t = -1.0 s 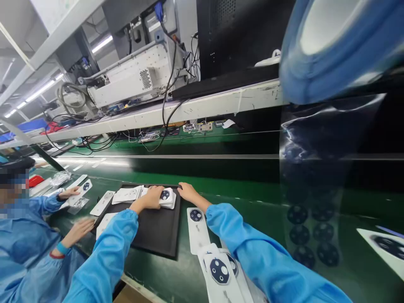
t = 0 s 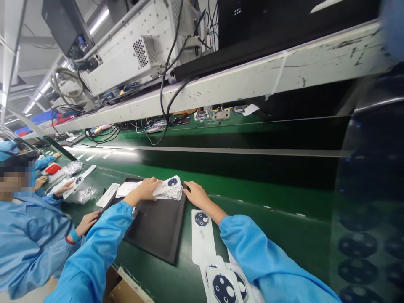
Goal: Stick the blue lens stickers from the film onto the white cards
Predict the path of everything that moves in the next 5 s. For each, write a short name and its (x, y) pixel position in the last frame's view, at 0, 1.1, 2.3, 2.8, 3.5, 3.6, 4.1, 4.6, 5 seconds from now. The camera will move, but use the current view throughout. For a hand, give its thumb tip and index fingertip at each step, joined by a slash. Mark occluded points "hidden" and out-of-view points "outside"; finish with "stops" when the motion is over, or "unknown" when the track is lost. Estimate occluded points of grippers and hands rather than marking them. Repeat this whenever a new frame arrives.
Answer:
stack of white cards: (168, 189) (163, 190) (163, 189) (168, 191) (165, 189) (165, 190) (169, 189) (160, 189) (160, 188)
left hand: (160, 195)/(162, 185) (157, 191)/(159, 182) (158, 197)/(156, 193) (165, 193)/(166, 184) (156, 190)/(158, 182) (156, 190)/(158, 183) (170, 192)/(171, 182) (184, 190)/(185, 181) (181, 190)/(184, 176)
right hand: (181, 190)/(182, 184) (169, 199)/(171, 189) (173, 198)/(169, 189) (173, 196)/(169, 186) (172, 200)/(173, 178) (172, 200)/(173, 178) (170, 200)/(177, 174) unknown

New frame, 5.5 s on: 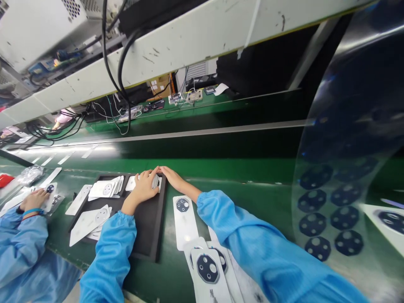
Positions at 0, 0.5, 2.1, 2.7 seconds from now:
stack of white cards: (137, 183) (152, 184) (145, 183) (145, 183)
stack of white cards: (208, 273) (208, 273) outside outside
left hand: (156, 188)/(158, 168) (154, 178)/(154, 167) outside outside
right hand: (156, 171)/(155, 170) (166, 181)/(167, 176) (213, 268)/(208, 251) (225, 281)/(215, 270)

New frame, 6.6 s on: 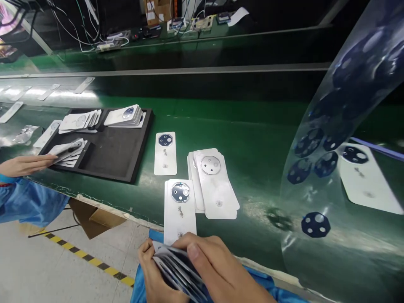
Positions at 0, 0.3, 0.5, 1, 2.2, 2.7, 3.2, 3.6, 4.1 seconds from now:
stack of white cards: (179, 269) (176, 258) (166, 251) (175, 259) (176, 234) (153, 213) (145, 194) (117, 136) (123, 137)
right hand: (185, 241)/(170, 256) (175, 212)/(169, 211) (176, 200)/(185, 185) (183, 231)/(178, 225) unknown

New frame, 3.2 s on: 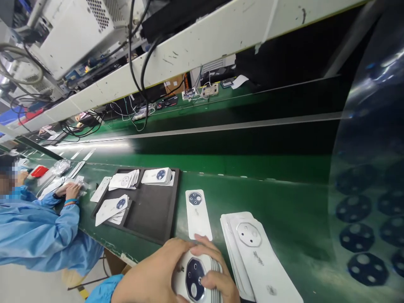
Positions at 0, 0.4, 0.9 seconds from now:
stack of white cards: (194, 278) (157, 196) (160, 195)
left hand: outside/(197, 254) (148, 205)/(157, 190) (152, 202)/(157, 191)
right hand: (186, 286)/(202, 284) (182, 255)/(195, 226) (182, 257)/(187, 227)

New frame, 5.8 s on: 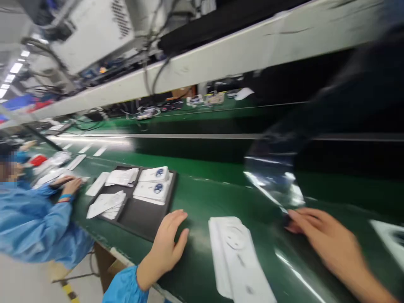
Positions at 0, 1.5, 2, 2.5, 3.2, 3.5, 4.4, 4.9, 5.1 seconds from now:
clear film of blue stickers: hidden (304, 121) (305, 178) stops
blue lens sticker: hidden (295, 243) (272, 252) (244, 233) (244, 236) (245, 237) (244, 240) stops
left hand: (182, 229)/(186, 213) (280, 239)/(279, 226) (234, 246)/(244, 240) (240, 254)/(236, 231) (242, 254)/(236, 242) (242, 254)/(237, 243) (245, 270)/(255, 249) (247, 276)/(258, 252) (247, 279)/(258, 252)

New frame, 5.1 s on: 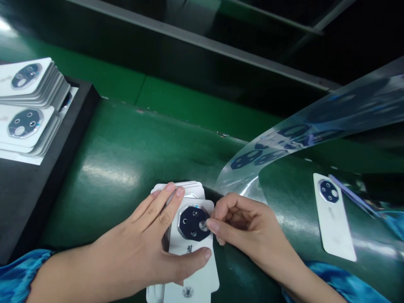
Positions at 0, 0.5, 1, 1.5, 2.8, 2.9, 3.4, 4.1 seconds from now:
blue lens sticker: (194, 223) (195, 222) (198, 220) (196, 220) (192, 219) (194, 221) (189, 238) (113, 285)
white card: (190, 251) (190, 251) (190, 251) (190, 251) (190, 251) (190, 251) (189, 253) (101, 289)
left hand: (182, 268)/(212, 245) (177, 267)/(201, 239) (167, 260)/(195, 239) (173, 253)/(187, 228) (182, 264)/(207, 217) (182, 266)/(202, 210) (203, 282)/(190, 253) outside/(64, 302)
right hand: (203, 229)/(217, 225) (205, 219)/(218, 226) (205, 228)/(218, 223) (208, 223)/(219, 223) (214, 216)/(206, 204) (212, 216)/(203, 202) (210, 234)/(203, 228) (224, 226)/(208, 212)

